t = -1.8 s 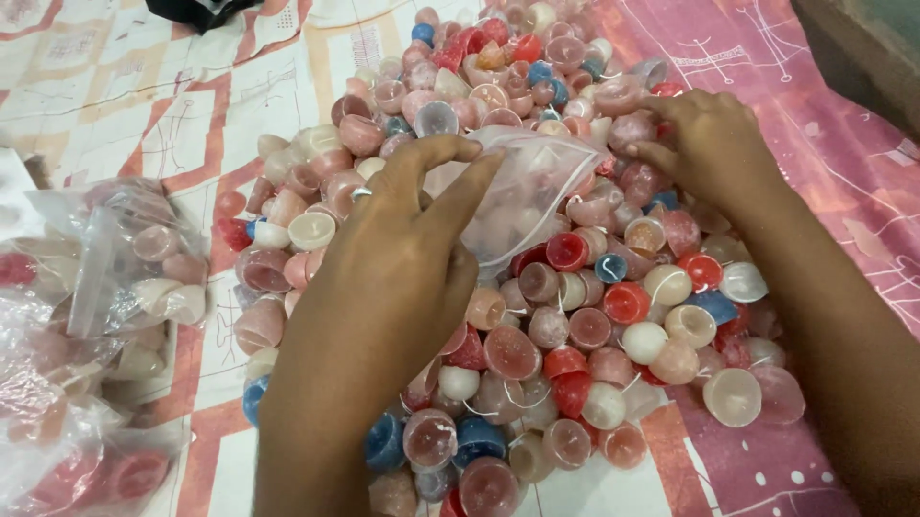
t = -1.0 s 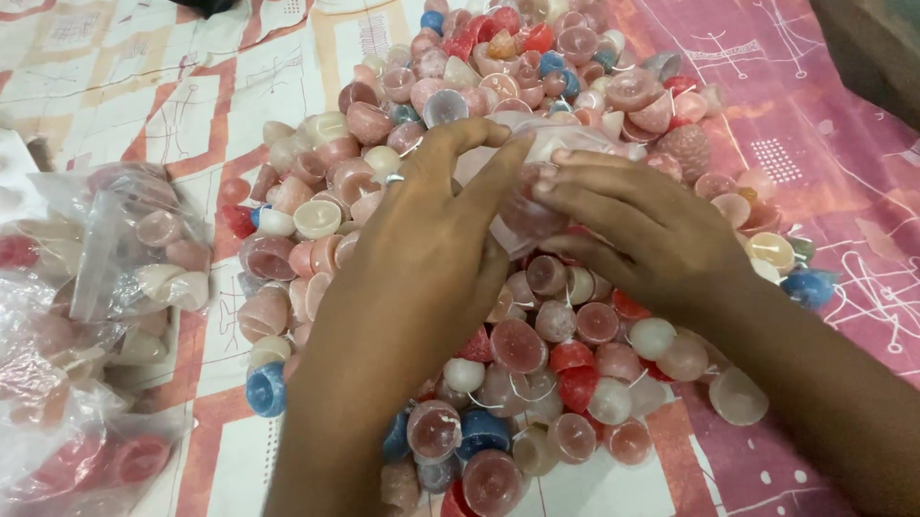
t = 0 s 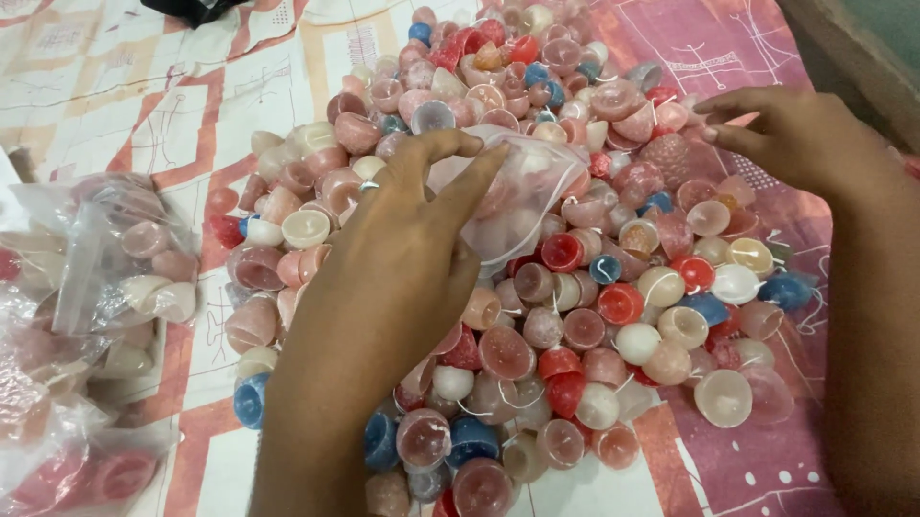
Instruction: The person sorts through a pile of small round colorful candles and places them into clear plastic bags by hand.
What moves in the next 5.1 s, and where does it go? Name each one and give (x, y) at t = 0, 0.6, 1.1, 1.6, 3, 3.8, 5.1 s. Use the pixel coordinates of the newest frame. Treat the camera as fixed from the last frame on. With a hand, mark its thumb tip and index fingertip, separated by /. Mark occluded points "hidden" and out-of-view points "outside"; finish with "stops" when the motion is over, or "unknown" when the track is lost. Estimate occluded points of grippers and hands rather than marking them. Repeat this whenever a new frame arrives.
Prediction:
clear zip plastic bag: (517, 194) (515, 194) (516, 191) (519, 199) (493, 178) (479, 187) (475, 194)
textured pink round candle: (634, 124) (634, 124) (634, 124) (630, 131) (466, 193) (471, 197) (467, 230)
left hand: (452, 241)/(494, 157) (454, 246)/(495, 160) (448, 239)/(486, 145) (455, 246)/(497, 159) (448, 217)/(467, 101) (436, 227)/(455, 113) (427, 223)/(451, 135)
right hand: (711, 135)/(714, 109) (686, 159)/(686, 130) (695, 122)/(700, 92) (638, 154)/(644, 116) (712, 109)/(710, 90) (689, 158)/(681, 135) (515, 243)/(501, 160)

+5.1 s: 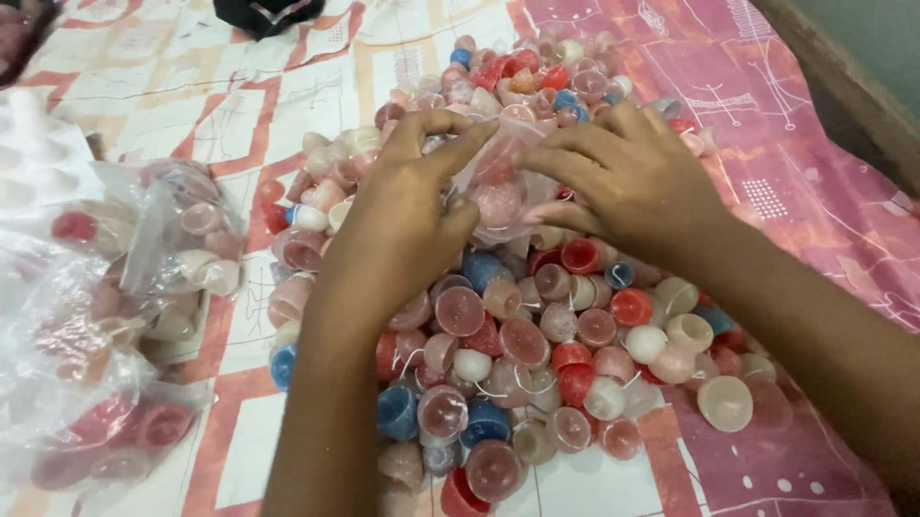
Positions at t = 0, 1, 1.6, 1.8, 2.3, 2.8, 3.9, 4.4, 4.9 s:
clear zip plastic bag: (503, 180) (612, 184) (657, 241) (658, 254) (664, 255) (673, 243) (639, 268) (642, 273) (647, 261)
textured pink round candle: (496, 204) (575, 208) (609, 275) (611, 285) hidden hidden (612, 274) (616, 278) (620, 283)
left hand: (459, 200)/(487, 124) (537, 163)/(517, 126) (615, 229)/(597, 191) (629, 238)/(621, 207) (630, 233)/(621, 209) (624, 229)/(615, 172) (589, 248)/(595, 217) (592, 248)/(603, 221) (610, 250)/(601, 196)
right hand: (535, 229)/(528, 153) (711, 102)/(735, 60) (711, 202)/(735, 171) (697, 225)/(717, 193) (704, 221)/(718, 204) (756, 196)/(770, 168) (709, 236)/(728, 209) (715, 241)/(704, 223) (726, 226)/(750, 188)

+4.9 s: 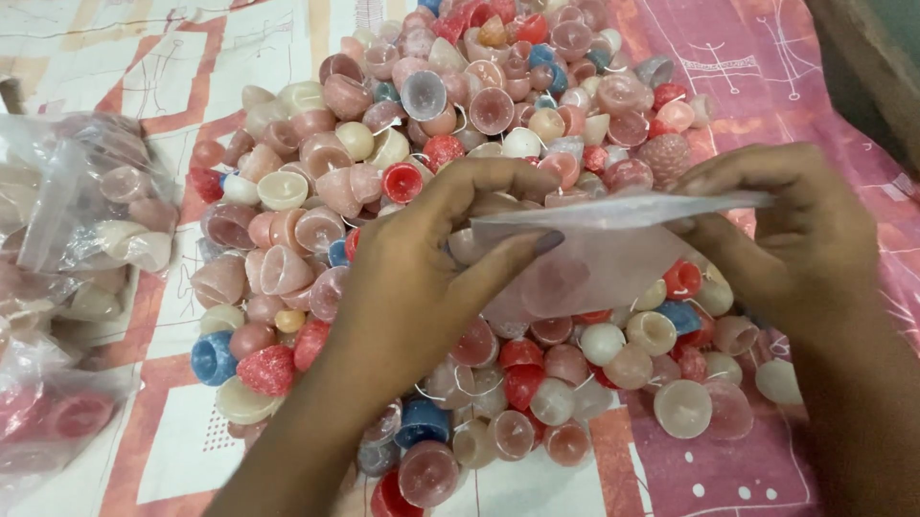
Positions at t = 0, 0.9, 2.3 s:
clear zip plastic bag: (589, 258) (606, 260) (567, 287)
left hand: (542, 248)/(536, 186) (566, 263)/(555, 213) (574, 314)/(578, 246)
right hand: (681, 219)/(709, 179) (674, 222)/(683, 197) (612, 287)/(629, 250)

